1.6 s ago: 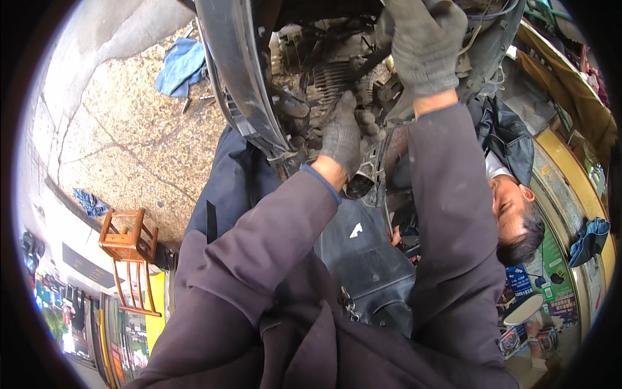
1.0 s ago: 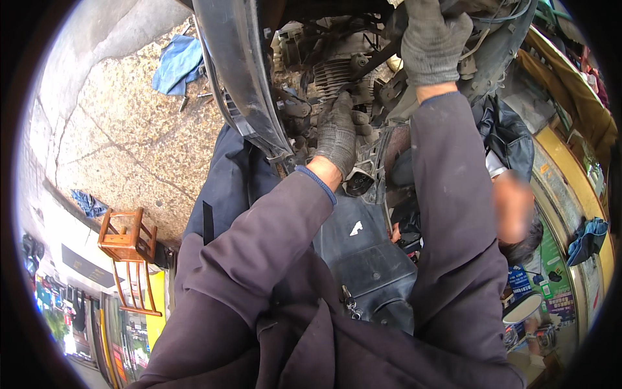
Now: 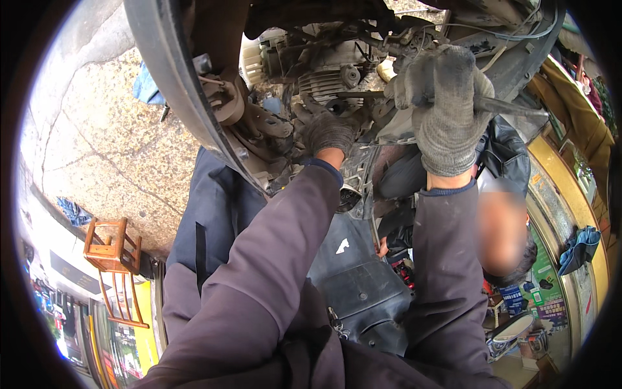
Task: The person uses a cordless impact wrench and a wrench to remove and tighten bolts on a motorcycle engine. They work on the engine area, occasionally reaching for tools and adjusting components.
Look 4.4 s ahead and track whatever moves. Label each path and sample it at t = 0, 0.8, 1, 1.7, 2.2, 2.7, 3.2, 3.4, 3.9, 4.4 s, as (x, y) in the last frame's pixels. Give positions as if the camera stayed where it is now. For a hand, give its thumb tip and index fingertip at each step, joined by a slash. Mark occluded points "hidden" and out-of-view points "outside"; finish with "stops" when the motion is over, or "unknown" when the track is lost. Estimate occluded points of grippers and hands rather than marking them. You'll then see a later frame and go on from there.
long metal pry bar: (384, 94) (381, 78) (380, 75) (379, 76) (377, 66) (379, 63) (390, 84) (439, 143) (424, 172) (414, 195)
left hand: (354, 115)/(298, 95) (346, 111)/(295, 97) (349, 112)/(299, 92) (348, 114)/(291, 91) (348, 117)/(296, 96) (341, 112)/(290, 88) (348, 111)/(308, 96) (347, 120)/(299, 97) (408, 173)/(410, 195) (382, 129)/(408, 151)
right hand: (436, 66)/(420, 51) outside/(404, 5) outside outside outside outside (496, 53)/(448, 22) (576, 204)/(526, 167) (427, 181)/(426, 169) (433, 288)/(445, 242)

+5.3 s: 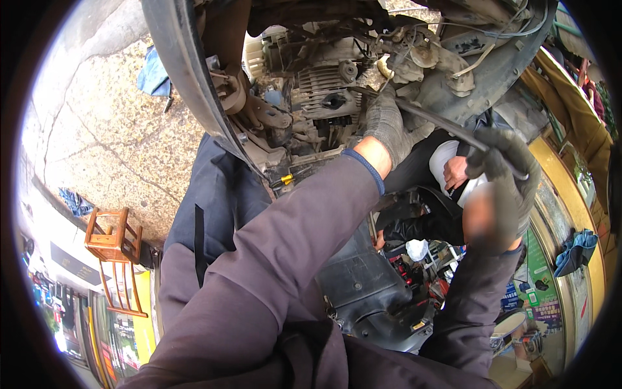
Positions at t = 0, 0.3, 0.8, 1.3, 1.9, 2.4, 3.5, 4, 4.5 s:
long metal pry bar: (434, 120) (431, 101) (429, 106) (411, 131) (417, 124) (434, 122) (341, 84) (326, 74) (327, 76)
left hand: (387, 87)/(406, 96) (373, 109)/(382, 119) (339, 109)/(301, 103) (338, 108)/(329, 91) (333, 102)/(306, 82) (325, 94)/(315, 90) (304, 89)/(319, 82) (314, 91)/(322, 83) (305, 89)/(319, 83)
right hand: (491, 152)/(486, 133) (497, 119)/(481, 104) (496, 122)/(482, 106) (480, 169)/(461, 162) (484, 153)/(475, 135) (516, 156)/(501, 142) (334, 51)/(345, 31) (344, 10)/(336, 14) (356, 26)/(350, 20)

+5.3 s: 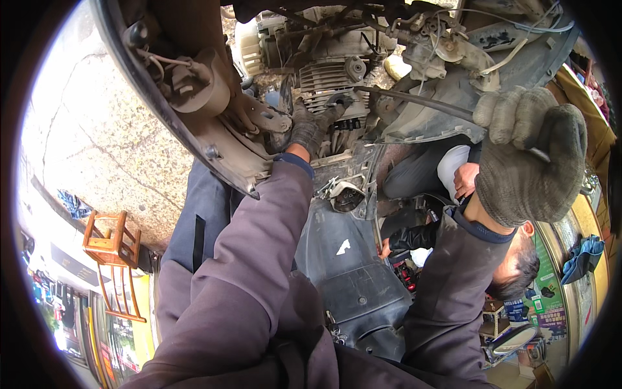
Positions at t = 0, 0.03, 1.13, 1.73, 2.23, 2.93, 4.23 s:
long metal pry bar: (449, 109) (449, 109) (448, 112) (411, 99) (450, 218) (314, 212) (312, 194)
left hand: (331, 100)/(323, 90) (332, 100)/(323, 90) (326, 104)/(321, 101) (335, 110)/(312, 100) (336, 112)/(311, 97) (325, 99)/(325, 104) (329, 104)/(328, 108)
right hand: (570, 135)/(548, 134) (568, 134)/(546, 134) (560, 131)/(535, 139) (493, 126)/(480, 103) (523, 234)/(515, 233) (314, 161)/(311, 165) (347, 121)/(347, 111)

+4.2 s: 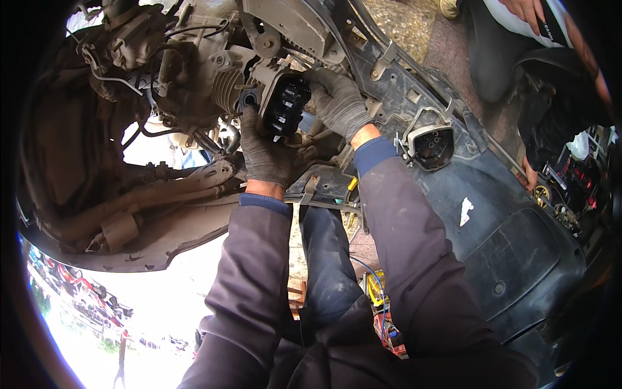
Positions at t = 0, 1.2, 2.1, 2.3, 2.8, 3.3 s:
finned metal cylinder head: (274, 99) (308, 116) (351, 197) (341, 210) (299, 252) (290, 261)
left hand: (248, 107)/(276, 99) (292, 125)/(300, 115) (351, 236)/(320, 180) (332, 248)/(313, 192) (293, 292)/(271, 228) (280, 302)/(266, 233)
right hand: (313, 84)/(306, 76) (309, 110)/(318, 79) (388, 208)/(389, 149) (385, 228)/(378, 165) (298, 98)/(303, 78) (285, 80)/(292, 68)

